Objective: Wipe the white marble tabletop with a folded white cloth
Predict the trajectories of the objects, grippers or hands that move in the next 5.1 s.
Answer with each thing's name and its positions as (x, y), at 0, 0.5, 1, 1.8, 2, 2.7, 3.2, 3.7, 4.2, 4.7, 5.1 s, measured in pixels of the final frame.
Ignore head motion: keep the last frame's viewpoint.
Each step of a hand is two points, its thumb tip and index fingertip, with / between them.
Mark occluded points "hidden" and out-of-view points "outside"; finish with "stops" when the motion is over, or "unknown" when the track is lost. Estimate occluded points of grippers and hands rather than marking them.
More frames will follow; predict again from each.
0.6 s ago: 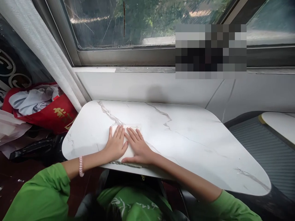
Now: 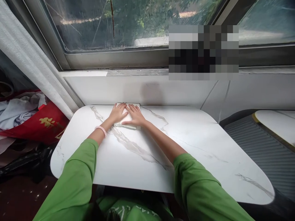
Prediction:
folded white cloth: (127, 116) (133, 134) (153, 170) (155, 128) (156, 118) (175, 160) (177, 159) (165, 117) (176, 129) (222, 170) (216, 145)
left hand: (127, 112)/(127, 106) (134, 128)/(133, 118) (155, 164)/(154, 148) (155, 121)/(155, 113) (157, 112)/(157, 106) (179, 157)/(175, 141) (180, 155)/(179, 141) (166, 112)/(167, 106) (180, 123)/(177, 114) (235, 169)/(224, 149) (223, 142)/(214, 128)
right hand: (122, 123)/(126, 107) (129, 144)/(131, 120) (147, 186)/(153, 152) (156, 120)/(154, 112) (158, 111)/(156, 105) (177, 155)/(176, 140) (179, 152)/(176, 137) (169, 112)/(166, 106) (181, 124)/(176, 115) (231, 166)/(223, 148) (222, 141)/(213, 128)

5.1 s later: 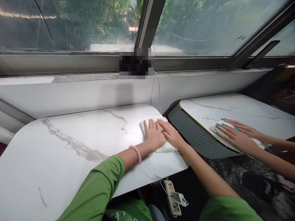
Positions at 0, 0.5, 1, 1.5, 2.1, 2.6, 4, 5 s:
folded white cloth: (159, 135) (149, 117) (152, 125) (164, 155) (141, 127) (133, 113) (122, 136) (114, 143)
left hand: (162, 132)/(156, 122) (151, 114)/(148, 107) (153, 122)/(150, 114) (168, 154)/(162, 139) (141, 122)/(139, 115) (133, 109)/(133, 104) (122, 127)/(122, 120) (113, 135)/(115, 126)
right hand: (162, 131)/(156, 122) (152, 113)/(147, 107) (153, 122)/(149, 114) (168, 154)/(163, 140) (142, 124)/(138, 115) (135, 110)/(133, 104) (122, 131)/(121, 121) (115, 138)/(114, 126)

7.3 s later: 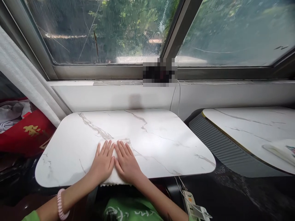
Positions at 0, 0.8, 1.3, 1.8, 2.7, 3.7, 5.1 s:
folded white cloth: (115, 162) (105, 133) (104, 120) (102, 127) (88, 135) (59, 171) (84, 133)
left hand: (113, 156)/(116, 144) (103, 127)/(104, 121) (101, 116)/(104, 112) (99, 123)/(101, 118) (86, 129)/(87, 123) (53, 170)/(53, 155) (82, 129)/(83, 122)
right hand: (116, 159)/(114, 145) (105, 129)/(104, 122) (104, 118)/(103, 112) (102, 125)/(101, 119) (87, 131)/(87, 123) (54, 172)/(52, 156) (83, 130)/(83, 122)

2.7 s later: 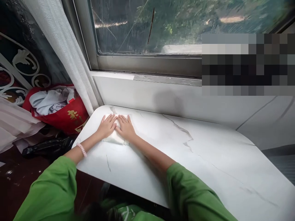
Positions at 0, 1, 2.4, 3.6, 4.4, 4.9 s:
folded white cloth: (116, 130) (88, 158) (112, 127) (127, 118) (135, 155) (147, 152)
left hand: (115, 123)/(117, 117) (83, 154)/(85, 141) (111, 122)/(113, 115) (126, 112)/(129, 109) (134, 147)/(137, 137) (146, 143)/(147, 133)
right hand: (116, 125)/(117, 117) (84, 157)/(84, 141) (112, 123)/(113, 115) (129, 114)/(128, 107) (137, 150)/(136, 136) (148, 146)/(145, 133)

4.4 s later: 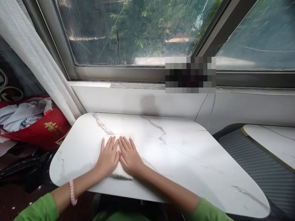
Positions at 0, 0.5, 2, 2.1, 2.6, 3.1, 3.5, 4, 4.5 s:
folded white cloth: (119, 158) (129, 153) (147, 168) (149, 165) (147, 124) (161, 146) (183, 178) (175, 151) (170, 126)
left hand: (117, 150)/(119, 140) (127, 145)/(128, 135) (150, 165)/(149, 151) (150, 160)/(151, 148) (148, 119)/(149, 116) (163, 143)/(160, 132) (185, 176)/(183, 159) (178, 147)/(178, 138) (172, 121)/(172, 116)
right hand: (120, 153)/(118, 140) (130, 147)/(126, 135) (151, 165)/(147, 149) (151, 161)/(148, 145) (150, 121)/(149, 114) (164, 144)/(160, 133) (185, 178)/(183, 159) (178, 149)/(177, 138) (174, 124)/(172, 116)

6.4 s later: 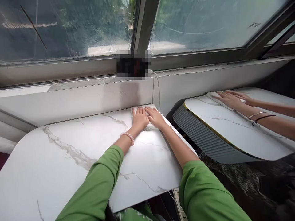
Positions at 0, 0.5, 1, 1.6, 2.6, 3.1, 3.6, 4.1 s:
folded white cloth: (145, 118) (165, 153) (158, 149) (127, 119) (135, 173) (124, 156) (109, 125) (110, 143)
left hand: (146, 114)/(144, 109) (169, 150)/(163, 137) (161, 146)/(156, 134) (127, 115)/(126, 109) (136, 170)/(135, 154) (123, 149)/(123, 139) (106, 120)/(108, 115) (108, 136)/(108, 127)
right hand: (148, 116)/(143, 109) (169, 151)/(162, 138) (161, 145)/(155, 134) (129, 116)/(126, 109) (137, 170)/(134, 155) (126, 152)/(122, 139) (109, 123)/(108, 115) (110, 138)/(108, 128)

